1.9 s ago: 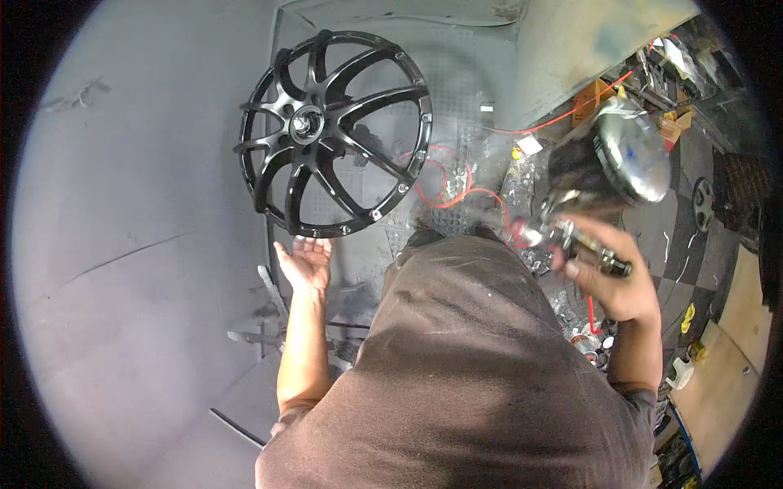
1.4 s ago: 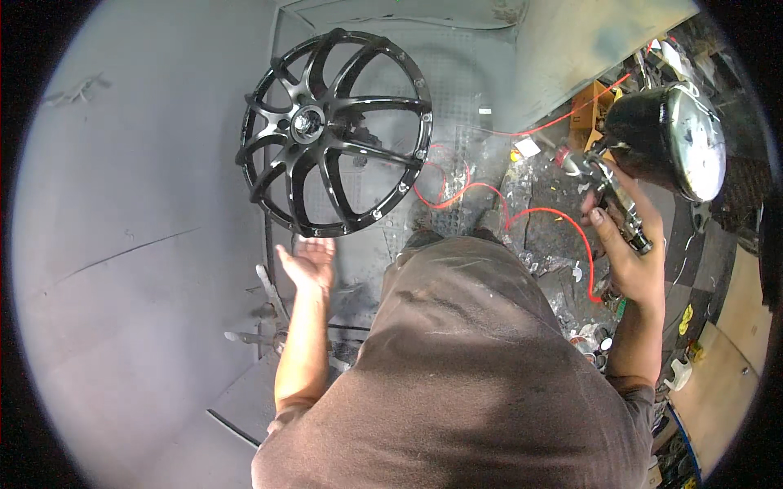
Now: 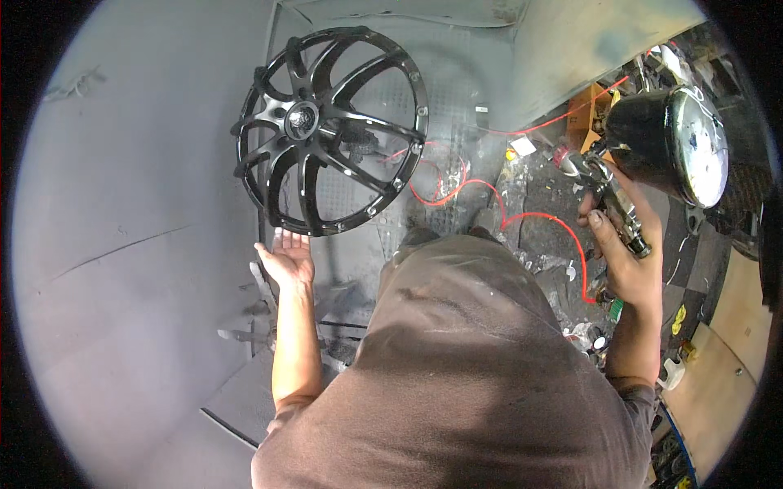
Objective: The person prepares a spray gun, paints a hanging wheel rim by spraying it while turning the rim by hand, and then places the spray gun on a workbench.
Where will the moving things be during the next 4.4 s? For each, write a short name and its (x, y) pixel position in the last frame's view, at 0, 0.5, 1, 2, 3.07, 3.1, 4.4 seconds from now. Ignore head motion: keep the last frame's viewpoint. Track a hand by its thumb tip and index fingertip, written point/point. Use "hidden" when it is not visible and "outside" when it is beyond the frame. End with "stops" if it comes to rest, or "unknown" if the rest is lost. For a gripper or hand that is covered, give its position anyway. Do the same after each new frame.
black spoked wheel rim: (328, 128) (327, 126) (325, 125) (322, 132) (316, 132) (316, 132) (310, 135)
spray gun with metal cup: (618, 177) (601, 186) (567, 230) (612, 199) (521, 195) (518, 193) (221, 0)
red air hose: (526, 214) (519, 230) (494, 207) (519, 242) (439, 215) (436, 216) (331, 255)
left hand: (254, 243)/(282, 228) (277, 239)/(314, 226) (263, 252)/(289, 228) (244, 257)/(270, 232) (428, 253)/(434, 243) (431, 251)/(439, 240) (266, 226)/(271, 216)
right hand: (592, 216)/(595, 171) (577, 232)/(575, 182) (557, 284)/(542, 237) (581, 244)/(583, 195) (507, 229)/(508, 190) (504, 233)/(503, 195) (216, 83)/outside

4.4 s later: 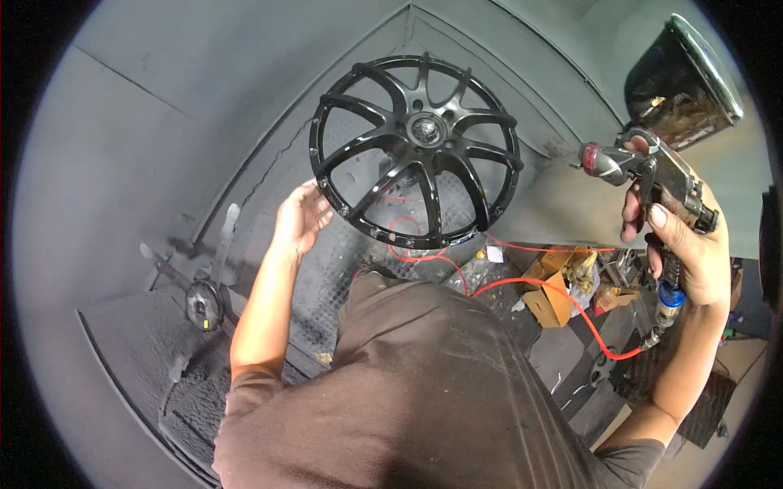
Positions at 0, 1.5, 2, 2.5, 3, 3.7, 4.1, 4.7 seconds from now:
spray gun with metal cup: (655, 159) (644, 168) (607, 238) (620, 203) (616, 228) (570, 272) (617, 194) (577, 262)
red air hose: (538, 282) (532, 278) (518, 288) (515, 288) (514, 301) (491, 300) (513, 286) (507, 298)
left hand: (313, 186)/(322, 181) (391, 264)/(396, 250) (397, 269)/(399, 251) (348, 241)/(342, 211) (383, 269)/(383, 241) (402, 294)/(416, 274) (369, 259)/(370, 231) (394, 289)/(404, 254)
right hand: (651, 207)/(637, 152) (627, 217)/(623, 155) (587, 319)/(582, 237) (602, 256)/(605, 186) (604, 294)/(599, 214) (552, 338)/(539, 278) (593, 247)/(596, 179) (568, 325)/(551, 269)

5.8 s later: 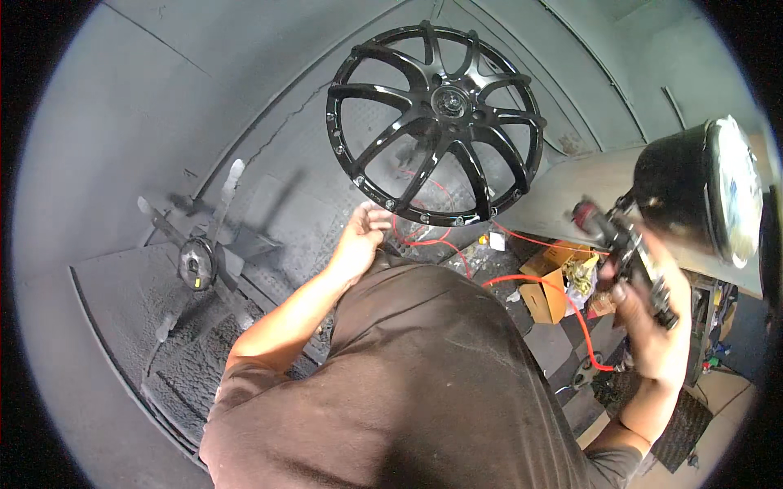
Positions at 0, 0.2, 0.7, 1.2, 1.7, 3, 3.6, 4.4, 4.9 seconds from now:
spray gun with metal cup: (639, 232) (643, 214) (619, 239) (639, 205) (641, 215) (596, 265) (613, 247) (629, 219) (597, 265)
red air hose: (541, 279) (538, 269) (540, 274) (538, 259) (540, 268) (469, 238) (533, 268) (535, 267) (495, 274)
left hand: (381, 239)/(386, 206) (391, 241)/(399, 213) (399, 260)/(410, 219) (387, 232)/(390, 198) (389, 243)/(398, 212) (410, 259)/(420, 228) (412, 271)/(437, 247) (389, 233)/(394, 211) (414, 271)/(434, 260)
right hand: (611, 291)/(623, 230) (617, 269)/(626, 206) (591, 308)/(597, 239) (614, 278)/(612, 207) (614, 270)/(622, 205) (573, 331)/(573, 265) (594, 322)/(594, 254) (598, 292)/(605, 216) (577, 343)/(571, 268)

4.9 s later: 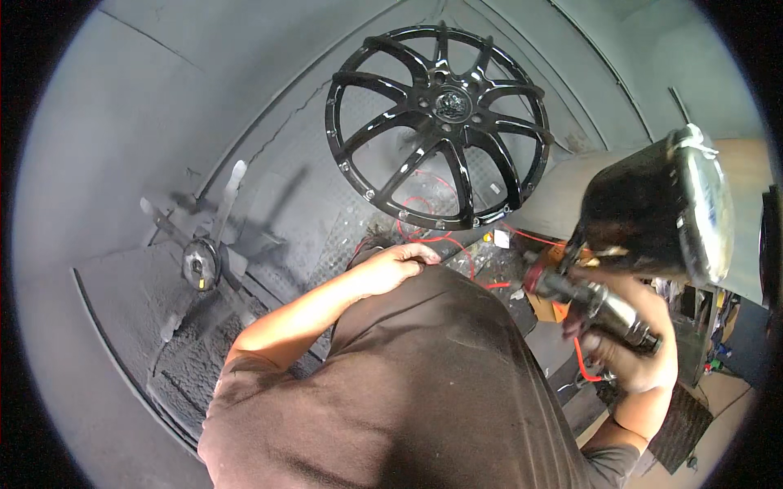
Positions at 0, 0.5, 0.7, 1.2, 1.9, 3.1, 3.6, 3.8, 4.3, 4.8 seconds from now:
spray gun with metal cup: (602, 279) (665, 260) (628, 311) (549, 296) (527, 317) (633, 132) (595, 106) (594, 110) (590, 97) (626, 75)
red air hose: (499, 286) (543, 278) (536, 324) (514, 290) (505, 286) (552, 259) (544, 260) (555, 254) (567, 254) (566, 236)
left hand: (418, 275)/(438, 263) (422, 274)/(442, 266) (426, 280)/(443, 272) (439, 294)/(445, 293) (471, 269)/(466, 273) (336, 185)/(347, 162) (375, 250)/(392, 228) (376, 242)/(393, 225) (363, 215)/(369, 191) (366, 221)/(372, 196)
right hand: (579, 356)/(576, 281) (640, 286)/(656, 245) (607, 353)/(609, 300) (530, 318)/(539, 290) (513, 343)/(516, 313) (613, 201)/(606, 125) (581, 173)/(563, 112) (580, 173)/(562, 115) (580, 159)/(559, 100) (614, 122)/(596, 73)

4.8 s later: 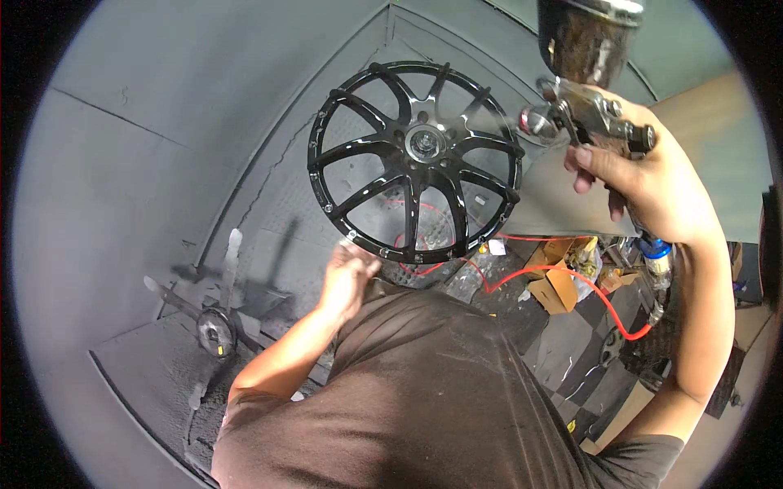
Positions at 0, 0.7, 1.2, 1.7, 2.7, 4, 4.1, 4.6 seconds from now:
spray gun with metal cup: (587, 104) (618, 150) (633, 164) (614, 89) (650, 227) (549, 193) (567, 172) (639, 225)
red air hose: (551, 268) (562, 280) (556, 283) (555, 259) (589, 310) (515, 298) (521, 293) (563, 309)
left hand: (369, 269)/(370, 245) (385, 289)/(392, 264) (358, 256)/(358, 233) (372, 258)/(366, 238) (332, 230)/(330, 207) (423, 273)/(428, 263) (432, 279)/(440, 263) (413, 277)/(421, 264)
right hand: (580, 157)/(558, 106) (610, 205)/(595, 144) (621, 222)/(611, 152) (595, 125)/(587, 106) (639, 264)/(638, 222) (544, 261)/(524, 203) (550, 223)/(533, 165) (625, 259)/(628, 214)

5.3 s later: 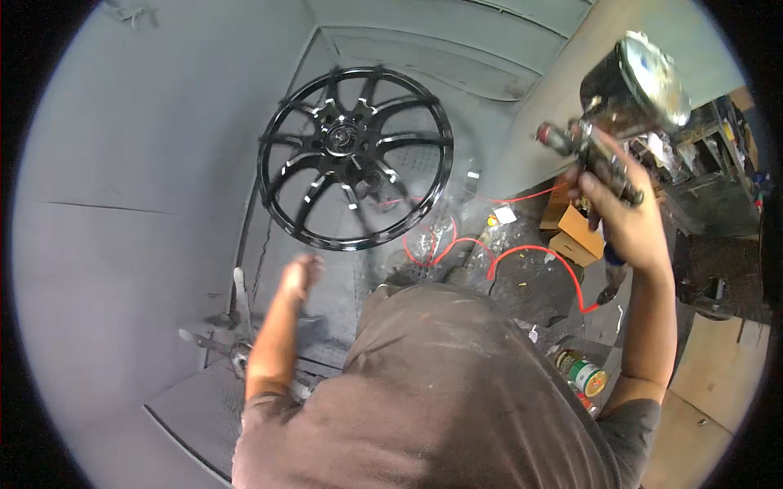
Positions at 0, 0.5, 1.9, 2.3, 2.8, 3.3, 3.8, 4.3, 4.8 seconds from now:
spray gun with metal cup: (597, 141) (572, 254) (612, 216) (611, 201) (598, 230) (604, 236) (606, 248) (576, 260) (600, 237)
red air hose: (524, 247) (541, 285) (526, 262) (517, 264) (533, 277) (542, 283) (530, 288) (516, 286) (509, 284)
left hand: (309, 257)/(320, 261) (353, 271)/(377, 277) (237, 219)/(268, 205) (247, 225)/(278, 211) (361, 256)/(366, 246) (306, 254)/(302, 242) (411, 313)/(420, 301) (344, 266)/(339, 253) (402, 301)/(407, 283)
right hand: (581, 180)/(576, 134) (565, 284)/(553, 255) (594, 231)/(594, 200) (599, 215)/(596, 192) (587, 248)/(581, 221) (594, 262)/(587, 229) (594, 281)/(586, 246) (563, 294)/(556, 257) (587, 269)/(584, 234)

